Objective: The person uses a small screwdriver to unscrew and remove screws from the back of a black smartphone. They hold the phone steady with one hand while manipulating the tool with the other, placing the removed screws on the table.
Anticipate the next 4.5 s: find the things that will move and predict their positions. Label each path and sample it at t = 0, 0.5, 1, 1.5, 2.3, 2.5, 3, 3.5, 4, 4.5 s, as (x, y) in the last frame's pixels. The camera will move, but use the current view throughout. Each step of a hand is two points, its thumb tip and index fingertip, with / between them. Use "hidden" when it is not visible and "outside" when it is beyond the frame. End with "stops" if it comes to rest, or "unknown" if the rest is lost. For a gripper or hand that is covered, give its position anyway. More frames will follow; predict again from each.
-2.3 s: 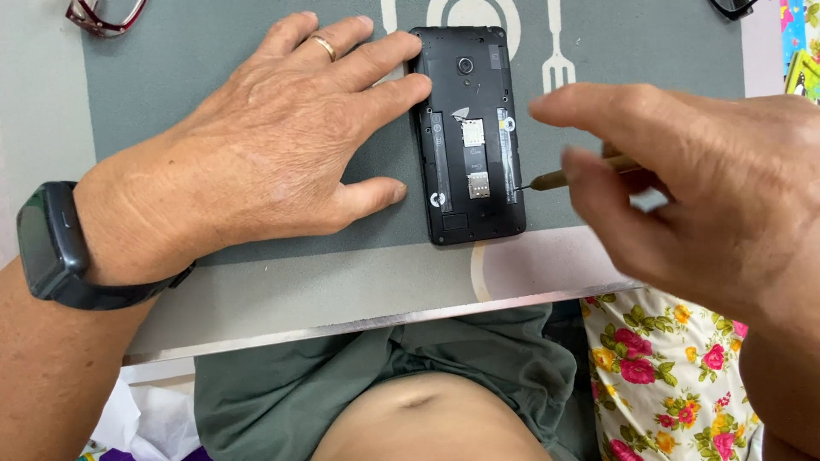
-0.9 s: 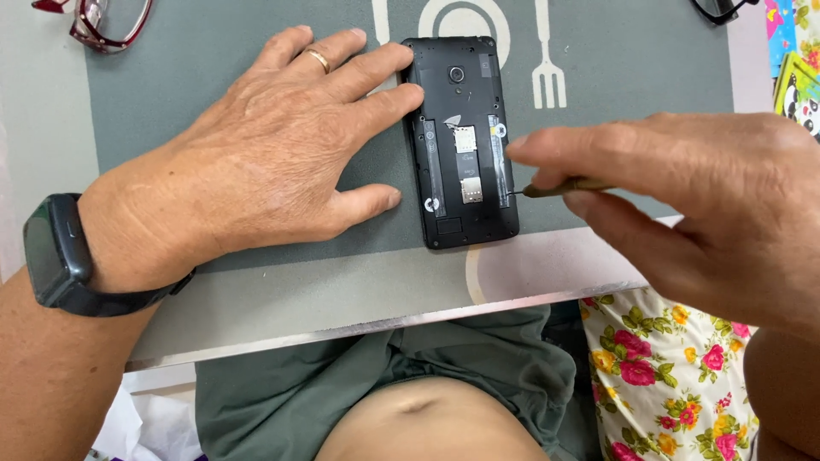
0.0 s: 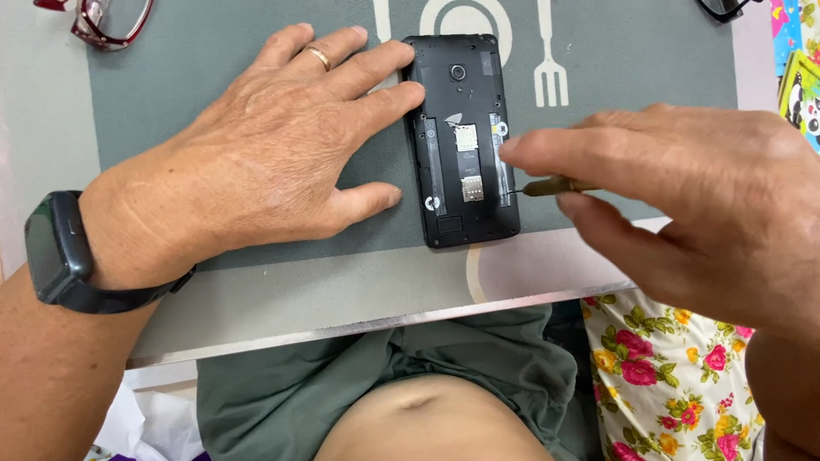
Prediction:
small brass screwdriver: (583, 183) (592, 167) (593, 170) (577, 179) (592, 177) (591, 167) (595, 174) (599, 173) (585, 191) (594, 174)
right hand: (572, 182)/(515, 157) (553, 168)/(536, 122) (553, 155)/(540, 119) (561, 159)/(509, 145) (581, 165)/(536, 119) (566, 167)/(542, 89) (597, 149)/(544, 121) (557, 156)/(550, 126) (583, 196)/(527, 133) (545, 166)/(534, 115)

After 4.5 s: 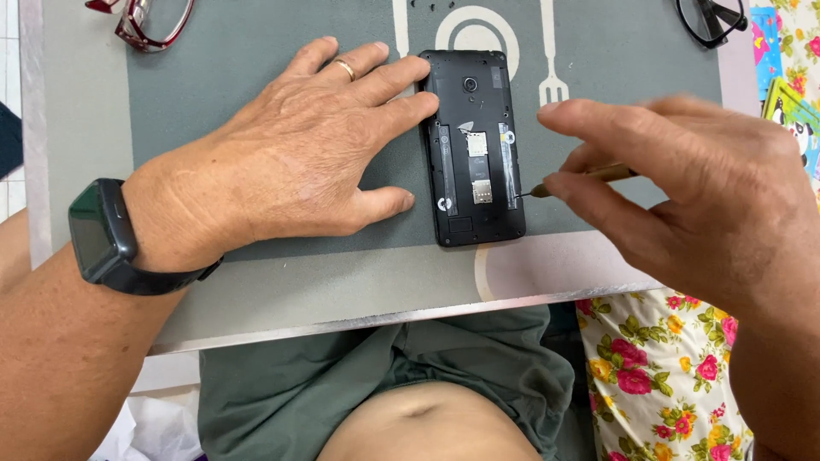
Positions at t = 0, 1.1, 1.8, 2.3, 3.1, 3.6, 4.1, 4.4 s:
right hand: (555, 169)/(548, 121) (567, 170)/(540, 135) (553, 156)/(553, 116) (566, 163)/(578, 150) (611, 173)/(562, 106) (574, 164)/(552, 157) (561, 159)/(567, 151) (562, 165)/(571, 153)

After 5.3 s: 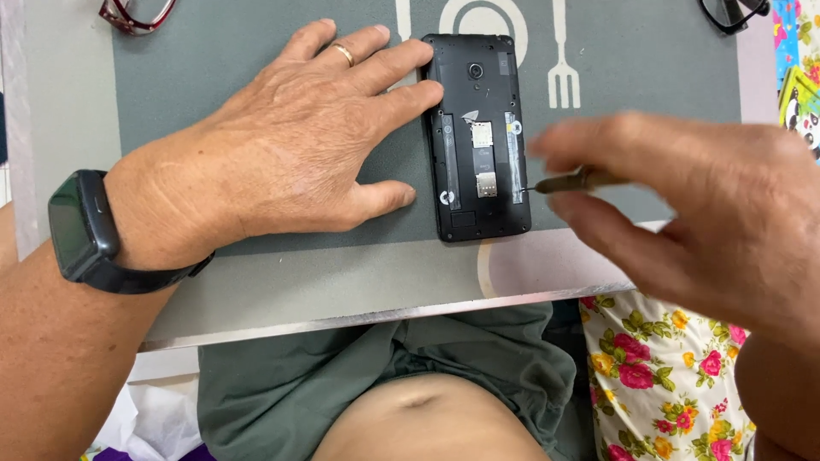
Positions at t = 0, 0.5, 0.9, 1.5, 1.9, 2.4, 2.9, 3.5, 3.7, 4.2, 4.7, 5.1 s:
small brass screwdriver: (594, 178) (616, 171) (605, 173) (622, 169) (609, 173) (604, 178) (602, 180) (602, 174) (604, 181) (607, 178) (599, 186) (601, 182)
right hand: (561, 195)/(541, 147) (586, 163)/(593, 161) (597, 153)/(573, 123) (576, 149)/(571, 113) (582, 161)/(553, 114) (591, 173)/(550, 133) (583, 167)/(543, 143) (564, 180)/(555, 120) (570, 174)/(549, 135) (576, 156)/(554, 143) (586, 181)/(544, 155) (581, 186)/(552, 138)

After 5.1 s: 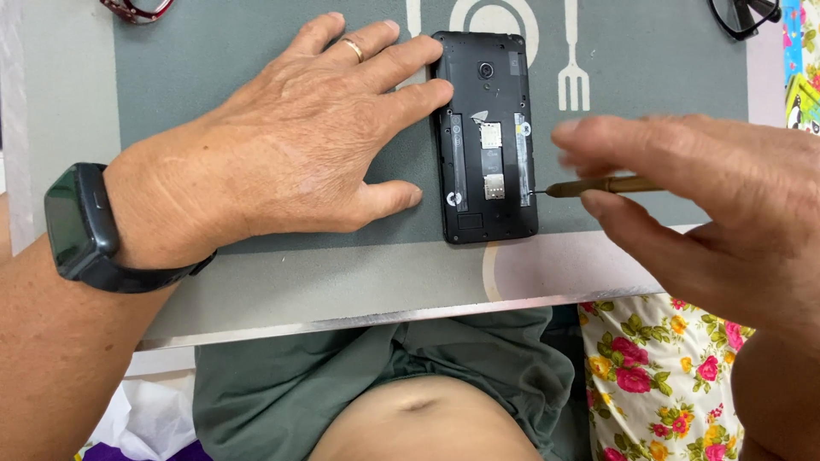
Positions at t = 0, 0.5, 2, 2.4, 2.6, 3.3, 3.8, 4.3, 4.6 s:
small brass screwdriver: (615, 184) (624, 173) (622, 177) (629, 177) (630, 177) (628, 176) (598, 183) (621, 174) (626, 180)
right hand: (594, 188)/(566, 139) (583, 164)/(568, 109) (616, 164)/(584, 107) (624, 159)/(583, 117) (628, 157)/(587, 115) (631, 166)/(578, 108) (606, 177)/(556, 136) (584, 162)/(568, 113) (569, 162)/(573, 118)

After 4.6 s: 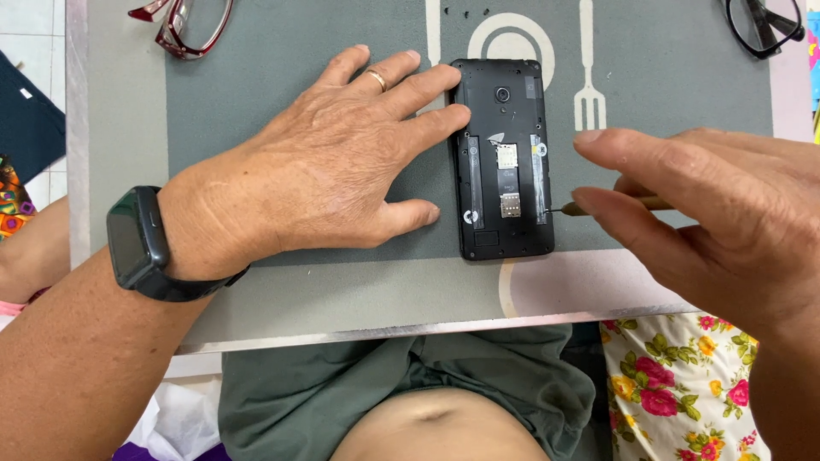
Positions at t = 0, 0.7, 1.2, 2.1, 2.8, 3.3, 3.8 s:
small brass screwdriver: (641, 204) (643, 204) (641, 207) outside (781, 128) outside outside
left hand: (427, 217)/(462, 115) (428, 215)/(456, 107) (430, 218)/(459, 109) outside outside outside/(775, 443) (512, 414)/(498, 416)
right hand: (584, 185)/(587, 144) (606, 191)/(598, 146) (616, 181)/(587, 149) outside (807, 98)/(798, 88) outside outside

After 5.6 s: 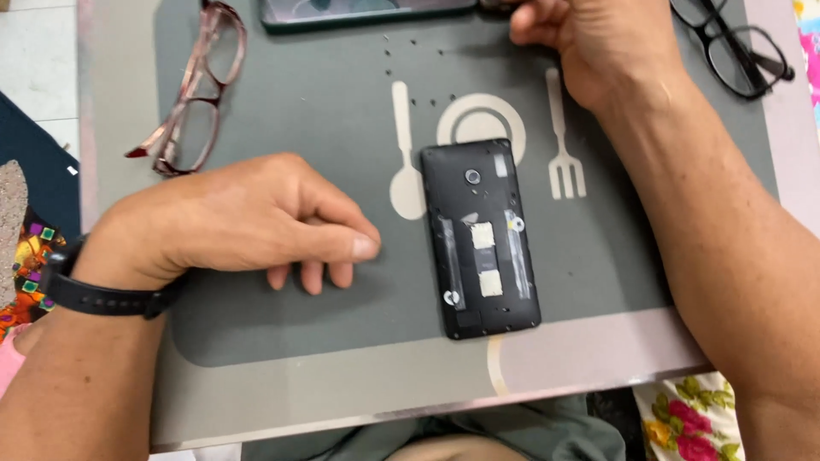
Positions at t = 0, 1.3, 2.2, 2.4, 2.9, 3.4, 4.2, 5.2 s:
small brass screwdriver: hidden hidden (464, 2) (472, 3) (467, 6) (462, 10) (461, 12) (518, 164)
tiny black screw: hidden hidden (389, 34) (389, 36) (389, 42) (388, 48) (386, 53) hidden
left hand: (367, 249)/(371, 276) (360, 245)/(389, 239) (363, 245)/(391, 238) (362, 245)/(390, 239) (359, 248)/(385, 242) stops

